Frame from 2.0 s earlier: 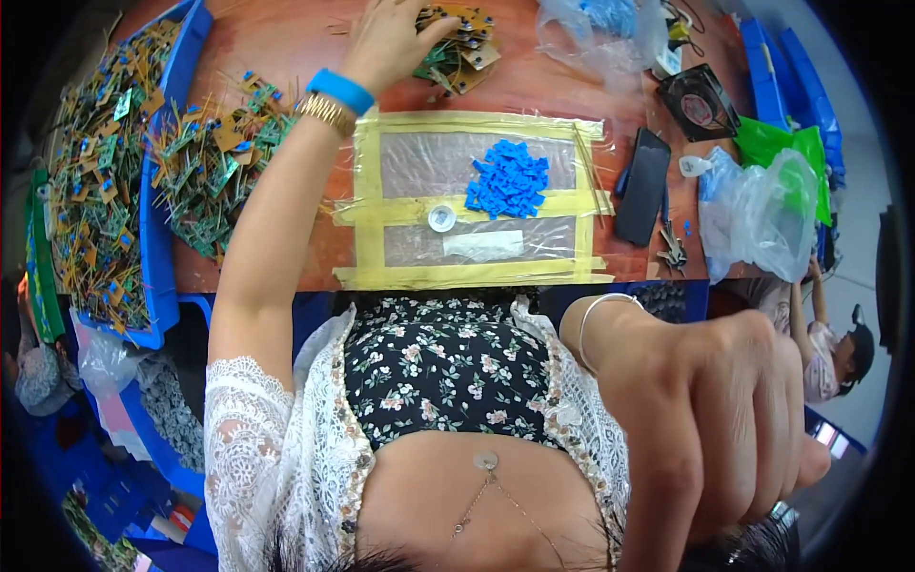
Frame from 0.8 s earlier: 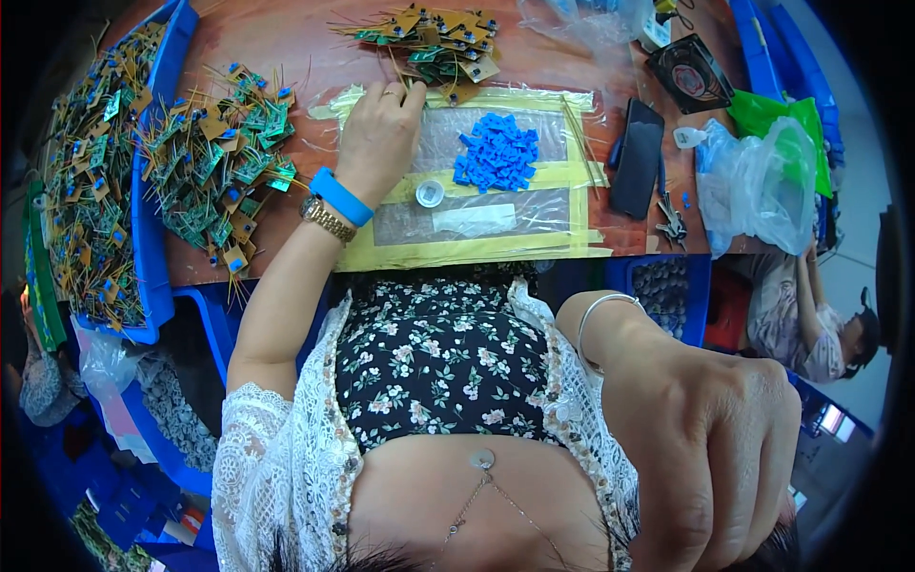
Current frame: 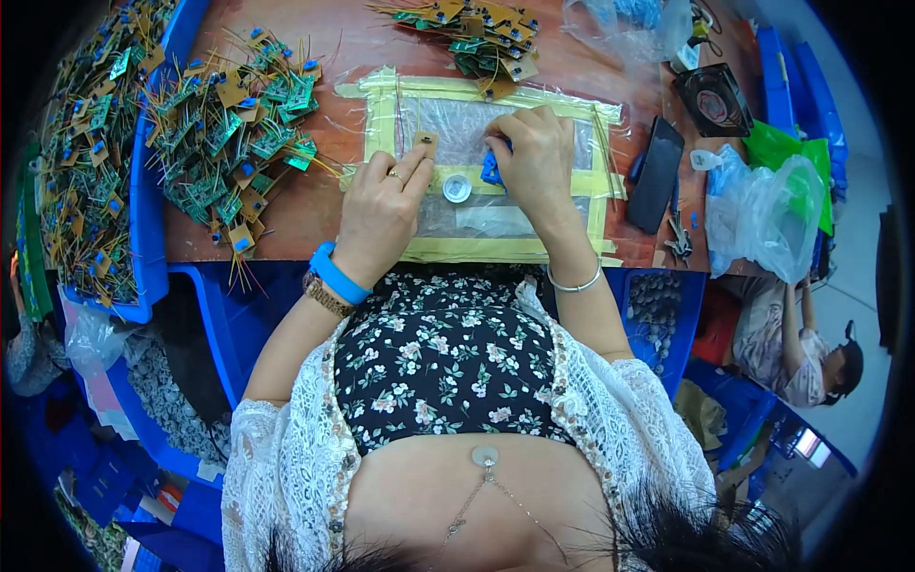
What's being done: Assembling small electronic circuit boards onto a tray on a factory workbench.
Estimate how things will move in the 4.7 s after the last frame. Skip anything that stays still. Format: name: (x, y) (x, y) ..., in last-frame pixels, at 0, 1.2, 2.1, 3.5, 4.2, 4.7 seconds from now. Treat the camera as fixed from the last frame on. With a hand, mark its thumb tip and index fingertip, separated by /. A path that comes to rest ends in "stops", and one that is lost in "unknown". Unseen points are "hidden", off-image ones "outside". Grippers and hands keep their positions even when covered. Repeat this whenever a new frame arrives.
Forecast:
small brown circuit board with wires: hidden hidden hidden (491, 83) (419, 126) (420, 132)
left hand: (411, 189)/(431, 161) (415, 191)/(434, 163) (426, 189)/(431, 163) (488, 87)/(468, 68) (420, 177)/(428, 157) (419, 183)/(426, 163)
right hand: (495, 137)/(496, 131) (466, 132)/(472, 125) (434, 138)/(442, 134) (514, 131)/(516, 118) (474, 126)/(483, 121) (471, 125)/(468, 119)

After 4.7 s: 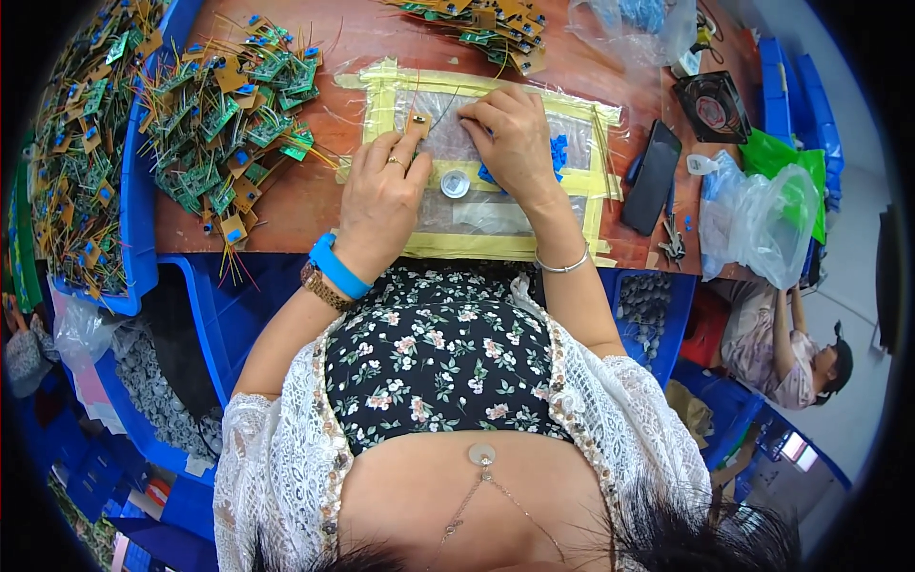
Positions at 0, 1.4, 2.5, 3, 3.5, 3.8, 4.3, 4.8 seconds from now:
small brown circuit board with wires: (417, 126) hidden (418, 131) (417, 129) (420, 131) (370, 79) hidden hidden
small blue plastic cap: hidden hidden (420, 123) (418, 123) (421, 126) (377, 71) hidden hidden
left hand: (415, 177)/(422, 157) (429, 186)/(425, 141) (426, 189)/(424, 143) (421, 185)/(422, 143) (419, 186)/(423, 144) (339, 145)/(356, 92) (439, 15)/outside (418, 53)/(435, 28)
right hand: (469, 120)/(466, 114) (430, 119)/(438, 113) (555, 182)/(526, 201) (782, 551)/(756, 490) (750, 571)/(733, 502) (778, 505)/(735, 476) (494, 130)/(493, 122) (490, 125)/(492, 117)

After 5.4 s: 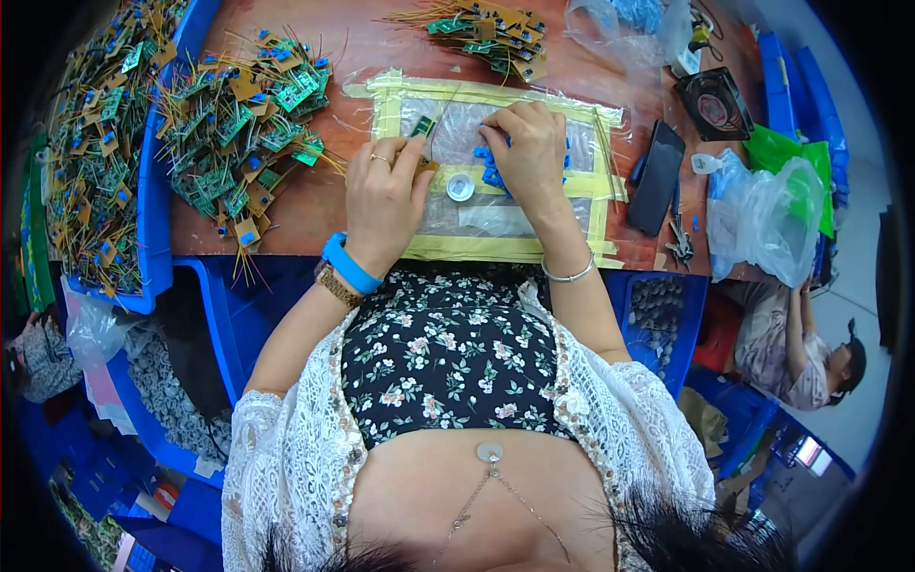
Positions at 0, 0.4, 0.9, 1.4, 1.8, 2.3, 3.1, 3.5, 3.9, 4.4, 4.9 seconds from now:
small brown circuit board with wires: hidden hidden hidden hidden hidden hidden (397, 182) (418, 124) (421, 137) hidden hidden
left hand: (423, 173)/(420, 138) (423, 177)/(435, 143) (436, 185)/(439, 149) (436, 185)/(438, 152) (397, 180)/(414, 139) (433, 56)/(437, 18) (406, 136)/(421, 137) (423, 169)/(432, 135) (410, 185)/(424, 153) stops
right hand: (486, 128)/(492, 128) (482, 128)/(488, 128) (435, 132)/(444, 130) (439, 135)/(447, 135) (507, 114)/(510, 107) (500, 124)/(504, 121) (494, 130)/(504, 125) (491, 126)/(501, 123) (436, 130)/(441, 124) stops

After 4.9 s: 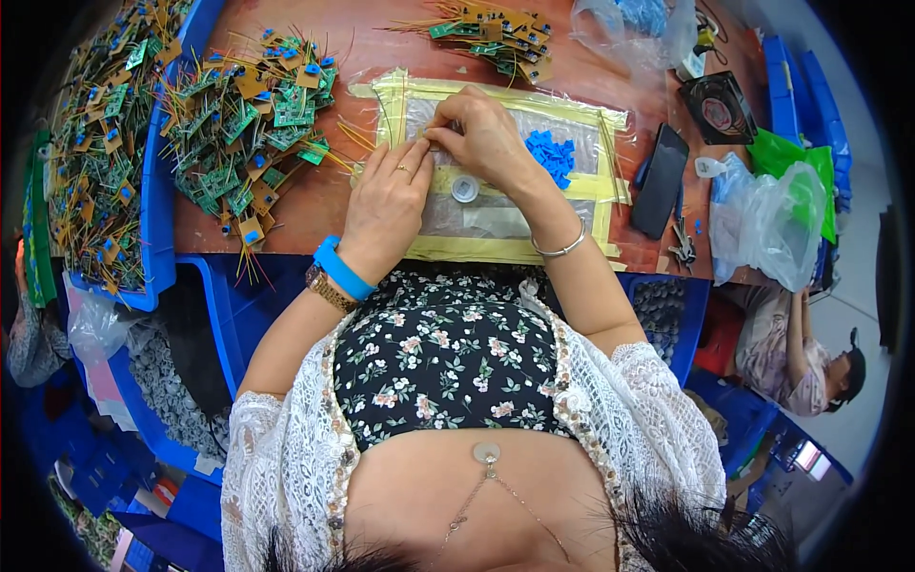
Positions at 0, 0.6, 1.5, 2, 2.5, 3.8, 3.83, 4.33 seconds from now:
small brown circuit board with wires: hidden hidden (411, 103) (431, 121) (448, 137) hidden hidden hidden
small blue plastic cap: hidden hidden (484, 143) (483, 136) (458, 135) hidden hidden hidden
left hand: (420, 185)/(429, 152) (296, 94)/(308, 44) (380, 69)/(398, 67) (429, 147)/(446, 117) (434, 186)/(452, 148) (440, 183)/(449, 149) (437, 183)/(447, 148) (451, 64)/(448, 14)
right hand: (436, 132)/(444, 126) (491, 149)/(488, 137) (491, 145)/(493, 135) (490, 141)/(493, 130) (471, 136)/(476, 131) (459, 134)/(467, 132) (461, 133)/(469, 129) (518, 158)/(532, 123)

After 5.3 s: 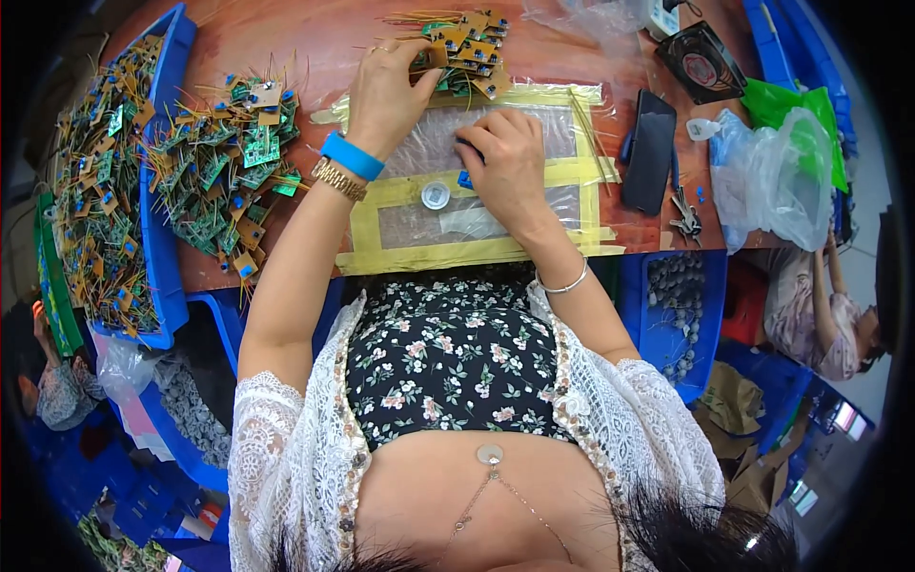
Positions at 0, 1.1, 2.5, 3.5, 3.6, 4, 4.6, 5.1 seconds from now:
small brown circuit board with wires: hidden (403, 190) (387, 156) (324, 138) (316, 136) (282, 128) hidden hidden
left hand: (437, 67)/(429, 45) (385, 155)/(404, 147) (401, 205)/(410, 173) (404, 212)/(409, 175) (405, 210)/(410, 174) (319, 184)/(324, 145) (412, 90)/(413, 79) (360, 157)/(367, 147)
right hand: (464, 146)/(466, 135) (453, 147)/(459, 142) (426, 151)/(432, 146) (389, 153)/(400, 146) (393, 151)/(401, 143) (472, 126)/(474, 116) (484, 147)/(485, 139) (465, 143)/(467, 138)

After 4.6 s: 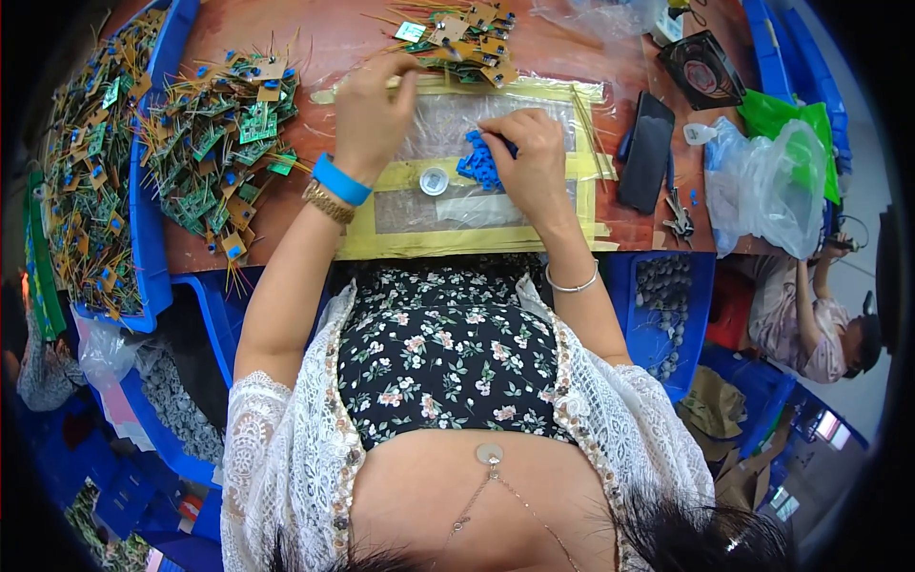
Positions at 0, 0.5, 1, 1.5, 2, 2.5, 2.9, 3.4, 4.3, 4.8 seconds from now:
small brown circuit board with wires: hidden (366, 171) (386, 132) (395, 140) (399, 140) hidden hidden hidden (154, 141) (154, 141)
small blue plastic cap: hidden (456, 133) (428, 128) (421, 131) (413, 134) hidden hidden hidden (149, 130) (149, 130)
left hand: (416, 75)/(418, 64) (360, 139)/(366, 129) (405, 177)/(398, 143) (394, 190)/(403, 148) (402, 191)/(407, 150) (401, 192)/(405, 151) (404, 192)/(405, 153) (403, 190)/(404, 151) (350, 77)/(352, 48) (439, 31)/(456, 4)
right hand: (484, 136)/(486, 128) (466, 131)/(468, 126) (442, 133)/(446, 127) (437, 138)/(435, 132) (440, 136)/(440, 129) (402, 134)/(408, 128) (400, 136)/(412, 132) (404, 137)/(413, 131) (468, 127)/(458, 120) (478, 126)/(475, 109)

